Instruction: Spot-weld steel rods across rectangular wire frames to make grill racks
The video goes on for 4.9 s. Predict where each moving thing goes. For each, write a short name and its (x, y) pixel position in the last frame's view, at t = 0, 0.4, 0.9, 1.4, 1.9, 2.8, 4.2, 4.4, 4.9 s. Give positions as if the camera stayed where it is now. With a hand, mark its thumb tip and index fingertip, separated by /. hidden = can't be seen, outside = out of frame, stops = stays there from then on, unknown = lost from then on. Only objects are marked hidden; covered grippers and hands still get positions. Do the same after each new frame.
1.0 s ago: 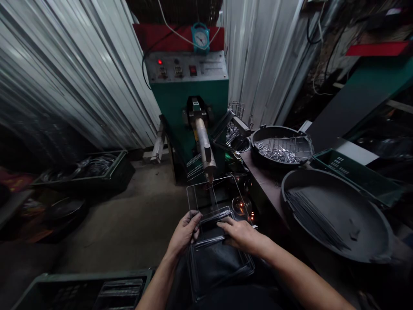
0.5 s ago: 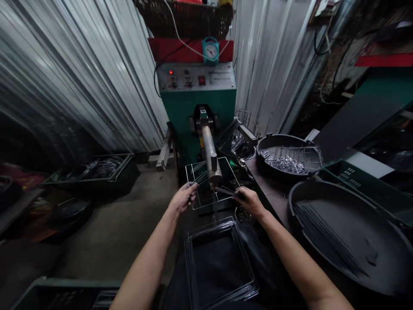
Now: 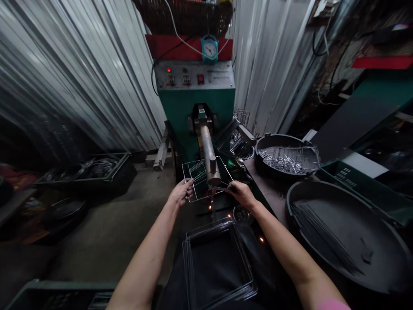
rectangular wire frame with cross rods: (208, 178) (210, 178) (210, 177) (226, 174) (225, 173) (214, 230) (199, 244) (200, 241) (201, 237)
bunch of short steel rods: (223, 187) (225, 186) (225, 186) (240, 183) (239, 180) (269, 213) (219, 284) (219, 277) (218, 270)
left hand: (196, 178)/(193, 182) (197, 178)/(194, 181) (199, 176)/(194, 180) (214, 174)/(208, 176) (213, 173)/(209, 175) (197, 221)/(196, 222) (179, 239)/(178, 240) (180, 237)/(179, 239) (180, 234)/(180, 234)
right hand: (227, 190)/(229, 191) (228, 191)/(230, 191) (230, 189)/(231, 189) (244, 188)/(247, 189) (245, 186)/(247, 183) (263, 216)/(263, 214) (237, 274)/(218, 256) (237, 275)/(219, 256) (235, 268)/(219, 252)

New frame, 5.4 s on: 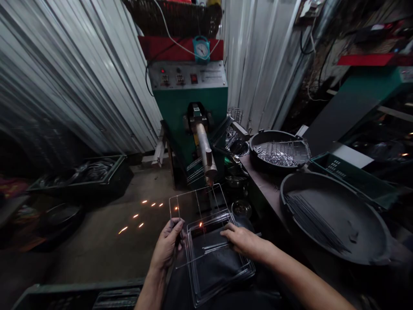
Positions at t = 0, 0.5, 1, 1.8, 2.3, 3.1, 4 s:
rectangular wire frame with cross rods: (200, 224) (200, 198) (196, 181) (192, 177) (197, 196) (205, 187) hidden
bunch of short steel rods: (217, 247) (235, 181) hidden hidden (254, 224) (254, 228) (256, 232)
stack of rectangular wire frames: (217, 258) (217, 258) (217, 258) (217, 258) (217, 258) (217, 258) (221, 266)
left hand: (183, 222)/(183, 222) (183, 196)/(181, 198) (181, 179)/(179, 182) (177, 177)/(176, 179) (183, 194)/(183, 195) (190, 187)/(190, 187) (200, 239)/(209, 228)
right hand: (232, 246)/(219, 235) (228, 185)/(228, 183) (210, 176)/(212, 177) (216, 170)/(218, 171) (248, 211)/(249, 211) (250, 216)/(252, 218) (252, 219)/(253, 219)

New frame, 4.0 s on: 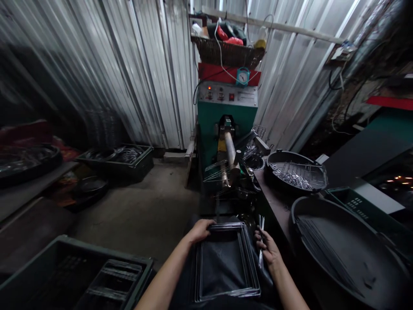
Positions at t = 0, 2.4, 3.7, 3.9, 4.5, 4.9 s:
bunch of short steel rods: (261, 241) hidden (252, 234) (253, 236) (255, 235) (263, 233)
left hand: (208, 233)/(217, 226) (203, 232)/(198, 220) (196, 229)/(199, 227) (197, 228)/(197, 226) (202, 226)/(202, 228) (207, 219)/(208, 224)

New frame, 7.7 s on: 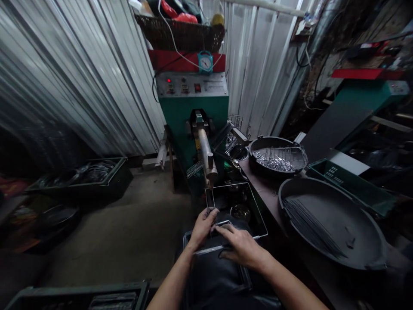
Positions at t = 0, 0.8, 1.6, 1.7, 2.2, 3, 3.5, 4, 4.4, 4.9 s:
rectangular wire frame with cross rods: (236, 212) (221, 175) (216, 172) (208, 173) (211, 212) (211, 214) (214, 219) (215, 218) (215, 215) (211, 188)
bunch of short steel rods: (212, 250) (234, 180) (260, 219) (258, 223) (264, 211) (207, 247) (207, 254) (205, 248) (207, 248) (224, 196)
left hand: (217, 208)/(217, 211) (208, 171)/(204, 174) (204, 170)/(201, 172) (201, 173)/(198, 176) (196, 210)/(195, 209) (195, 213)/(195, 211) (197, 217)/(198, 216) (199, 215)/(198, 214) (199, 215)/(199, 214) (196, 186)/(194, 187)
right hand: (225, 253)/(216, 227) (235, 186)/(236, 186) (256, 210)/(256, 212) (257, 215)/(256, 215) (259, 213)/(258, 210) (222, 255)/(213, 222) (223, 258)/(213, 232) (221, 253)/(212, 230) (222, 253)/(212, 229) (231, 203)/(233, 203)

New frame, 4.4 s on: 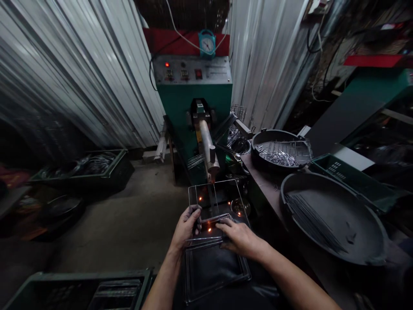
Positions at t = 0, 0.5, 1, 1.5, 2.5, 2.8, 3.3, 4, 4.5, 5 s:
rectangular wire frame with cross rods: (216, 209) (212, 183) (207, 170) (206, 176) (202, 225) (196, 223) (195, 221) (200, 223) (201, 221) (201, 220)
bunch of short steel rods: (208, 242) (226, 190) (223, 175) (252, 194) (258, 204) (261, 209) (256, 204) (208, 255) (206, 248) (208, 243)
left hand: (200, 209)/(200, 208) (197, 180)/(195, 181) (195, 167)/(192, 169) (193, 175)/(190, 176) (183, 222)/(182, 222) (178, 223)/(176, 221) (177, 221)/(176, 219) (182, 221)/(181, 219) (183, 218)/(182, 216) (183, 216)/(182, 214)
right hand: (223, 247)/(213, 224) (233, 198)/(234, 198) (225, 177)/(227, 178) (248, 198)/(251, 197) (253, 207)/(250, 203) (251, 209)/(249, 206) (246, 210)/(246, 204) (227, 257)/(215, 232) (227, 250)/(217, 233) (226, 247)/(218, 232)

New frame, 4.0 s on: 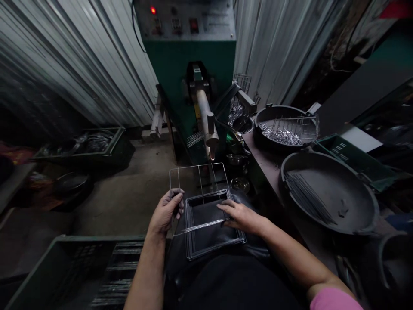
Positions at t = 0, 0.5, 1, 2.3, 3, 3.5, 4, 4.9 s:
rectangular wire frame with cross rods: (200, 197) (202, 196) (201, 194) (197, 157) (194, 148) (207, 162) hidden hidden
bunch of short steel rods: (208, 225) (207, 219) (208, 214) hidden hidden (229, 157) (242, 177) (249, 194)
stack of rectangular wire frames: (214, 224) (214, 224) (214, 224) (214, 224) (214, 224) (214, 224) (214, 224) (222, 247)
left hand: (183, 195)/(182, 194) (184, 192)/(183, 191) (183, 190)/(183, 189) (181, 152)/(180, 153) (180, 146)/(178, 148) (195, 160)/(195, 164) (197, 168)/(198, 171) (208, 207)/(212, 205)
right hand: (226, 227)/(215, 206) (226, 221)/(217, 207) (225, 219)/(217, 206) (212, 153)/(213, 153) (209, 145)/(211, 148) (228, 161)/(228, 161) (240, 180)/(240, 179) (249, 201)/(246, 198)

